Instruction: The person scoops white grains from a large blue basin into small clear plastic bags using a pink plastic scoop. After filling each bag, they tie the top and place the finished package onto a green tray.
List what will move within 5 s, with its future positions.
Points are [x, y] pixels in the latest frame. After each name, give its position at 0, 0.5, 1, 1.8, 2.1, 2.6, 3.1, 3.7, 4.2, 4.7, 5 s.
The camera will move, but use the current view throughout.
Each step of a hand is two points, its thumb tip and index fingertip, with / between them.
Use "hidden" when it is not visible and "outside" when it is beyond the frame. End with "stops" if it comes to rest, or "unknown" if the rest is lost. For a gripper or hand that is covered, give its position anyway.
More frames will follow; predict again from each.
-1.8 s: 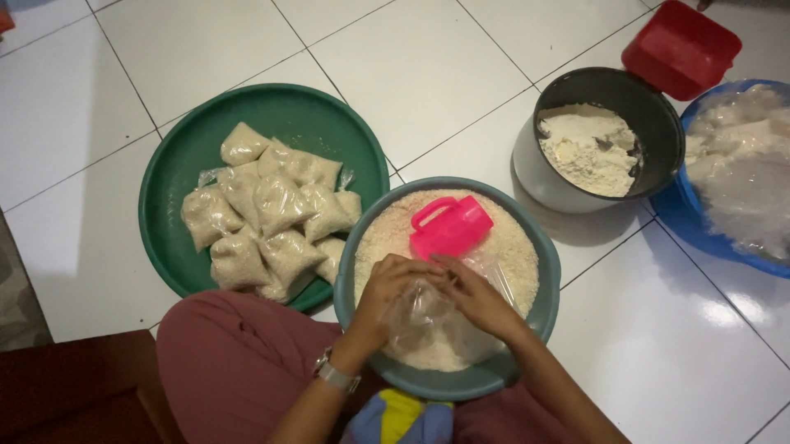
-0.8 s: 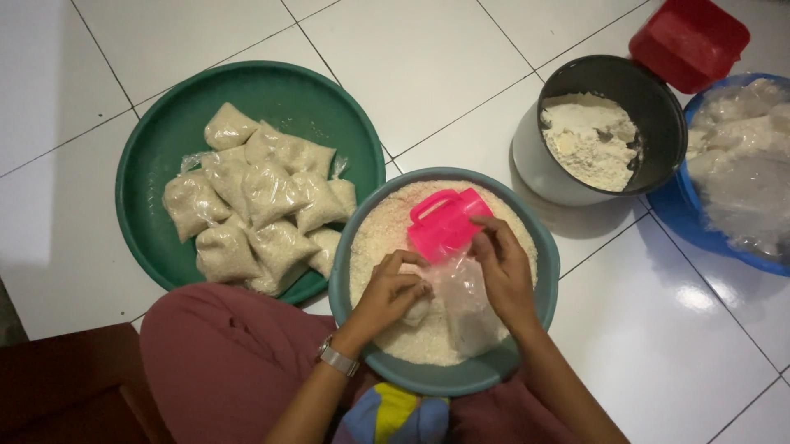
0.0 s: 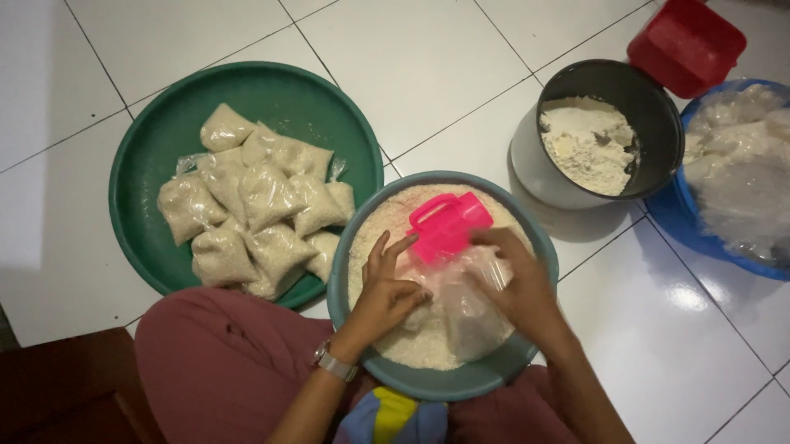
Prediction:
clear plastic bag filled with white grains: [426, 317] [425, 324] [427, 326] [469, 286] [516, 347] [417, 320] [404, 319] [405, 318] [405, 323] stops
left hand: [432, 298]/[429, 300] [429, 306]/[424, 296] [424, 306]/[419, 304] [455, 299]/[462, 302] [478, 345]/[481, 344] [404, 297]/[423, 293] [393, 281]/[397, 279] [398, 282]/[401, 275] [399, 289]/[402, 273] [406, 286]/[404, 277] [415, 290]/[413, 284]
right hand: [464, 270]/[471, 234] [439, 302]/[440, 307] [446, 304]/[455, 326] [443, 343]/[447, 364] [451, 324]/[439, 340] [406, 286]/[405, 289] [402, 285]/[401, 282] [411, 280]/[401, 272] [399, 298]/[407, 268] [403, 301]/[406, 268] [419, 297]/[424, 270]

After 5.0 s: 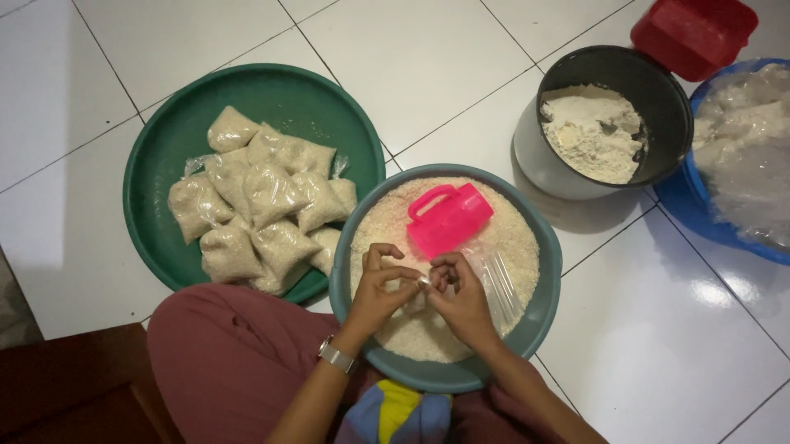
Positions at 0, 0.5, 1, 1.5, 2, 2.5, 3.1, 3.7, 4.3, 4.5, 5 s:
clear plastic bag filled with white grains: [416, 321] [421, 317] [422, 314] [420, 312] [418, 312] [424, 313] [431, 311] [421, 292] [411, 277] [417, 259] [397, 249]
left hand: [422, 285]/[421, 279] [424, 286]/[421, 279] [431, 288]/[433, 281] [425, 276]/[430, 275] [422, 277]/[427, 274] [435, 286]/[432, 277] [433, 284]/[432, 274] [420, 274]/[428, 267] [383, 231]/[402, 228] [428, 267]/[411, 230] [394, 239]/[381, 216]
right hand: [427, 292]/[431, 265] [426, 284]/[433, 278] [436, 279]/[430, 273] [427, 283]/[430, 271] [425, 281]/[428, 278] [432, 282]/[435, 284] [439, 271]/[444, 273] [455, 256]/[442, 248] [420, 296]/[419, 270] [423, 290]/[428, 256] [395, 303]/[397, 311]

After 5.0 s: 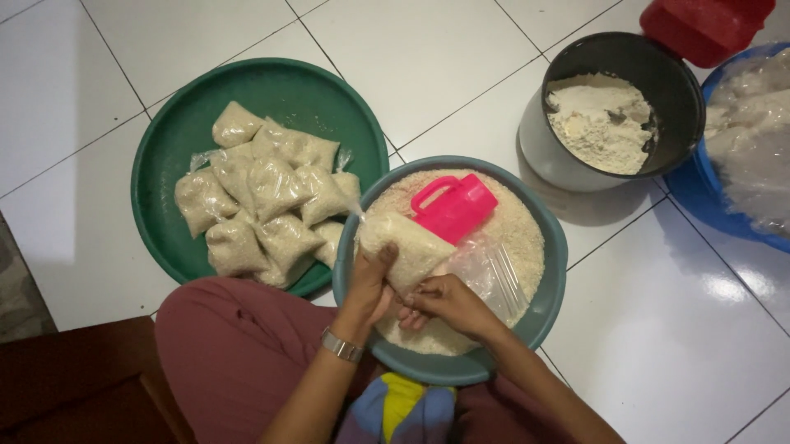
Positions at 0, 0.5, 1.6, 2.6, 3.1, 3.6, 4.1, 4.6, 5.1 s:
clear plastic bag filled with white grains: [402, 247] [379, 246] [386, 275] [426, 294] [371, 219] [357, 170] [351, 167] [172, 216] [172, 216]
pack of empty clear plastic bags: [490, 279] [490, 279] [490, 279] [490, 279] [490, 279] [490, 279] [490, 279] [513, 282] [453, 282]
left hand: [399, 237]/[386, 213] [374, 231]/[352, 223] [384, 250]/[374, 235] [445, 327]/[431, 260] [388, 247]/[363, 211] [362, 182]/[354, 156] [345, 186]/[328, 140] [363, 221]/[336, 177] [392, 238]/[385, 206]
right hand: [400, 300]/[403, 309] [423, 287]/[427, 237] [436, 286]/[423, 259] [451, 313]/[448, 322] [394, 250]/[395, 233] [367, 219]/[386, 194] [355, 235]/[364, 207] [546, 247]/[548, 243] [474, 232]/[485, 214]

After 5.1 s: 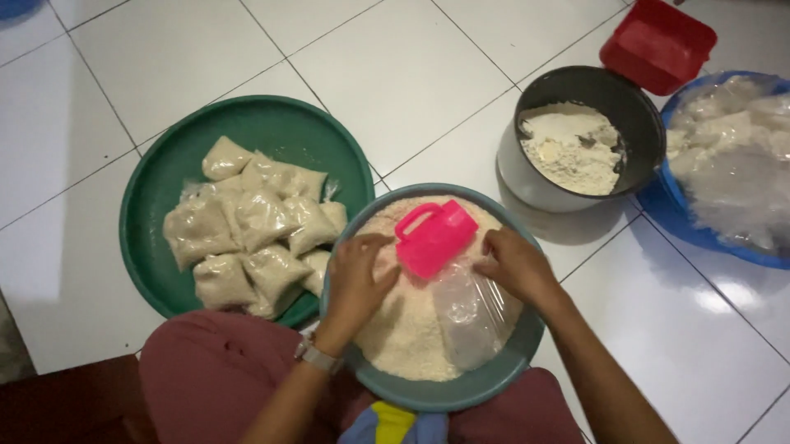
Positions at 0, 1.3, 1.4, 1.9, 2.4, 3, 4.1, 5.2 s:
pack of empty clear plastic bags: [472, 311] [415, 329] [419, 331] [415, 331] [428, 336] [430, 347] [447, 354] [500, 331]
single empty clear plastic bag: hidden hidden hidden hidden hidden [455, 328] [490, 302] [598, 253]
left hand: [400, 271]/[394, 241] [409, 331]/[402, 289] [405, 331]/[405, 290] [414, 349]/[404, 284] [431, 345]/[440, 333] [428, 352]/[430, 335] [434, 350]/[439, 345] [527, 282]/[498, 227]
right hand: [474, 269]/[484, 254] [447, 324]/[433, 306] [425, 347]/[418, 313] [439, 328]/[443, 321] [437, 332]/[432, 328] [477, 318]/[474, 315] [527, 282]/[516, 277] [701, 279]/[695, 275]

